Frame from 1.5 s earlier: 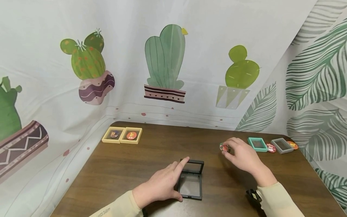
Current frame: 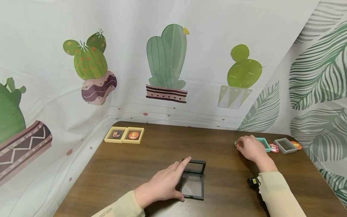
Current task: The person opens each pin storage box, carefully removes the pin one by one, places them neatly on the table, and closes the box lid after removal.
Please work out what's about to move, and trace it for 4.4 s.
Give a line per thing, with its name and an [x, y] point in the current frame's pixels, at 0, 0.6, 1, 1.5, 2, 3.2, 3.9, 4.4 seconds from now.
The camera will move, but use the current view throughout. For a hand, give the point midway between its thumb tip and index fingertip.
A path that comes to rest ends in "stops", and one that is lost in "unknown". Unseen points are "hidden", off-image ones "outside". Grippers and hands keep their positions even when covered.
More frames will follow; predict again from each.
round green and red pin: [239, 144] [242, 143] [242, 143] [244, 143] [245, 144] hidden [247, 144] [247, 144]
right hand: [233, 144] [237, 143] [238, 143] [239, 143] [241, 143] [231, 139] [208, 146] [197, 157]

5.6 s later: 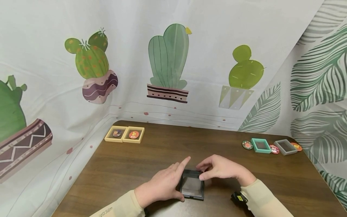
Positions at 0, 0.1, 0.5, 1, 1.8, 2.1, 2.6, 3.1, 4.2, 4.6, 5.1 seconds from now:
left hand: [184, 178] [184, 178] [184, 179] [183, 181] [183, 182] [183, 183] [183, 183] [182, 184] [182, 184] [182, 182] [177, 171]
right hand: [195, 171] [194, 173] [192, 180] [191, 183] stops

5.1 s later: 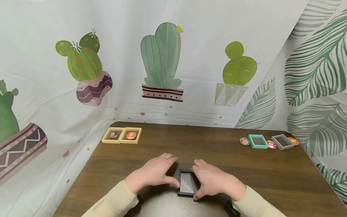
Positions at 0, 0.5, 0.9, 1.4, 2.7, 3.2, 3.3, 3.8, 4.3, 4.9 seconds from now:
black pin storage box: [188, 183] [188, 183] [188, 183] [188, 182] [188, 183] [189, 183] [189, 183] [189, 183] [195, 176] [217, 151]
left hand: [174, 170] [157, 148] [143, 138] [134, 136] stops
right hand: [189, 184] [189, 183] [189, 183] [188, 183] [189, 183] [189, 183] [189, 183] [188, 181] [196, 173] [216, 151]

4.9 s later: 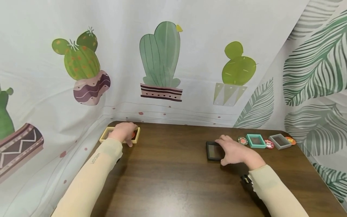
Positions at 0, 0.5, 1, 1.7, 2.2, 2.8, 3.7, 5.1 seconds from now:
black pin storage box: [216, 151] [223, 145] [226, 141] stops
yellow box with orange pin: [130, 134] [130, 135] [130, 135] [130, 135] [130, 135] [131, 136] [162, 148] [189, 179]
left hand: [131, 137] [131, 137] [131, 137] [131, 137] [131, 136] [132, 136] [163, 149] [189, 181]
right hand: [214, 150] [222, 144] [225, 140] [227, 139] stops

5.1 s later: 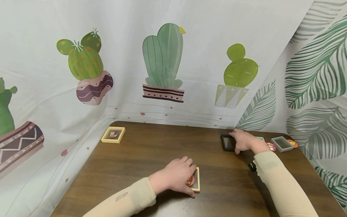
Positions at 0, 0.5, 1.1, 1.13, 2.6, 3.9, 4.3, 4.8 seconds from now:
left hand: [190, 182] [192, 184] [188, 182] [187, 182] [180, 182] stops
right hand: [229, 141] [229, 141] [229, 141] [229, 141] [228, 140] [195, 174] [191, 181] [188, 184]

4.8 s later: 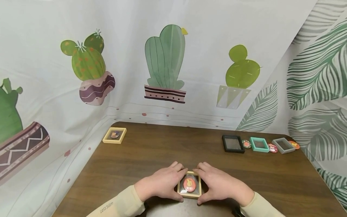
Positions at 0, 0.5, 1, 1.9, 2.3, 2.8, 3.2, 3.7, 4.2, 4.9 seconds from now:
right hand: [190, 186] [189, 184] [190, 184] [191, 185] [191, 185] [191, 184] [190, 185] [191, 184] [192, 183] [191, 177]

